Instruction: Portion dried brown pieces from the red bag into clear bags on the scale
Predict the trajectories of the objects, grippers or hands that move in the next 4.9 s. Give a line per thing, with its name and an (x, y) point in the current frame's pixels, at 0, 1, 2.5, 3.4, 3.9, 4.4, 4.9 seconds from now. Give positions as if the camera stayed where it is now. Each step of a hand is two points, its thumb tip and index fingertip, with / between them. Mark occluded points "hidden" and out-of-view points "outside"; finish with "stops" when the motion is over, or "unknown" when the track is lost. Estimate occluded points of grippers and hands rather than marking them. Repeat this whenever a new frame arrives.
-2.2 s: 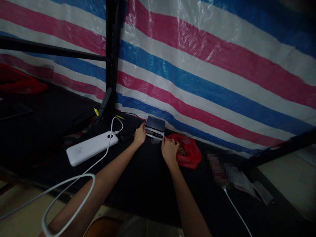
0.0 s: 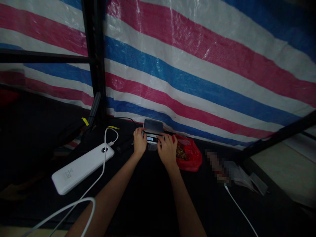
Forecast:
small clear scoop cup: hidden hidden (187, 153) (203, 158) (217, 186) stops
small clear zip bag: hidden hidden hidden hidden hidden (243, 173) (237, 170)
left hand: (143, 134)/(146, 130) (143, 133)/(146, 130) (176, 155)/(170, 145) (178, 154)/(171, 146) (179, 155)/(172, 146) (178, 158)/(174, 148) (150, 132)/(152, 128)
right hand: (160, 141)/(157, 137) (150, 148)/(149, 140) (186, 157)/(183, 150) (211, 162)/(206, 154) (246, 186)/(245, 175) (242, 179)/(238, 178) (242, 176)/(238, 176)

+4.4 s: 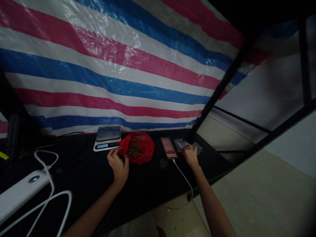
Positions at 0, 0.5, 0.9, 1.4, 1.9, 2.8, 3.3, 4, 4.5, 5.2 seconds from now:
small clear zip bag: (184, 145) (181, 145) (124, 131) (114, 137) (108, 135) (108, 139) (112, 140) (112, 137) (115, 142) (110, 147)
left hand: (126, 154)/(121, 147) (97, 140)/(100, 135) (110, 145)/(112, 142) (115, 145)/(115, 143) (108, 143)/(109, 142) (109, 145)/(110, 145) (111, 145)/(113, 146) (110, 146)/(109, 145) (115, 149)/(119, 140) (115, 154)/(114, 141)
right hand: (183, 150)/(182, 150) (184, 148)/(183, 149) (130, 135)/(130, 135) (119, 140)/(116, 141) (113, 142)/(111, 139) (109, 144)/(109, 142) (113, 143)/(111, 143) (114, 143)/(114, 142) (115, 144)/(111, 143) (112, 145)/(110, 145)

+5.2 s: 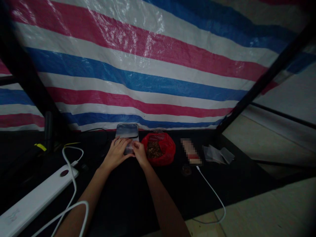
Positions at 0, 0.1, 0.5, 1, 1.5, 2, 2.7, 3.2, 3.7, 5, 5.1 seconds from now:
small clear scoop cup: (187, 170) (187, 170) (187, 170) (187, 170) (188, 170) (180, 162) (140, 147) (151, 146) (159, 141) (154, 155) (155, 150)
small clear zip bag: (129, 147) (130, 148) (131, 147) (129, 145) (127, 143) (138, 151) (136, 151) (139, 150) (126, 130) (121, 133) (121, 133)
left hand: (134, 155)/(133, 141) (135, 154)/(133, 141) (134, 153)/(137, 142) (131, 149)/(130, 139) (130, 144)/(125, 136) (141, 155)/(140, 144) (141, 154)/(139, 144) (143, 153)/(142, 144) (128, 132)/(127, 125) (144, 160)/(145, 161) (137, 155)/(138, 157)
right hand: (131, 145)/(129, 145) (132, 145)/(130, 145) (133, 144)/(130, 144) (136, 143)/(134, 139) (189, 176)/(200, 166) (177, 167)/(179, 158) (143, 148)/(139, 145) (154, 146)/(150, 142) (163, 144)/(159, 144) (153, 155)/(151, 148) (157, 152)/(156, 144)

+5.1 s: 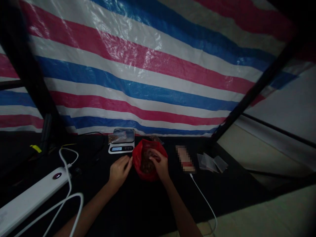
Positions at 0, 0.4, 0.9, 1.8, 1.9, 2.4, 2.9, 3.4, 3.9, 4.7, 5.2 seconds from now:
red plastic bag of dried pieces: (149, 159) (147, 163) (147, 163) (147, 163) (147, 163) (147, 163) (147, 163) (148, 163) (145, 170) stops
small clear scoop cup: (149, 156) (151, 154) (158, 150) (134, 152) (134, 153) (155, 160) (154, 158) (148, 167) (152, 163) (156, 160) (145, 143)
small clear zip bag: (118, 137) (121, 138) (126, 142) (125, 158) (125, 159) (123, 134) (114, 138) (114, 138) (115, 140) (121, 135) (133, 145)
left hand: (131, 160)/(132, 162) (124, 141)/(123, 131) (130, 147)/(131, 140) (133, 159)/(135, 150) (134, 160)/(136, 152) (126, 135)/(126, 130) (129, 156)/(121, 160) (142, 171)/(142, 171) (121, 148)/(120, 148) (124, 139)/(124, 132) (136, 150)/(139, 142)
right hand: (151, 158)/(151, 150) (151, 156)/(152, 149) (156, 154)/(158, 146) (136, 153)/(130, 150) (137, 151)/(132, 149) (157, 163)/(153, 157) (155, 159)/(152, 158) (151, 171)/(146, 166) (153, 167)/(153, 158) (154, 164)/(153, 155) (145, 147)/(142, 138)

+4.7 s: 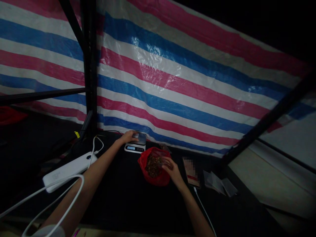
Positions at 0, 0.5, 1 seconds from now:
small clear scoop cup: (164, 163) (158, 146) (152, 148)
small clear zip bag: (137, 137) (147, 146) (145, 150)
left hand: (139, 140)/(139, 135) (149, 149)/(152, 145) (150, 153)/(152, 148)
right hand: (162, 165)/(162, 158) (157, 149)/(156, 141) (155, 151)/(150, 147)

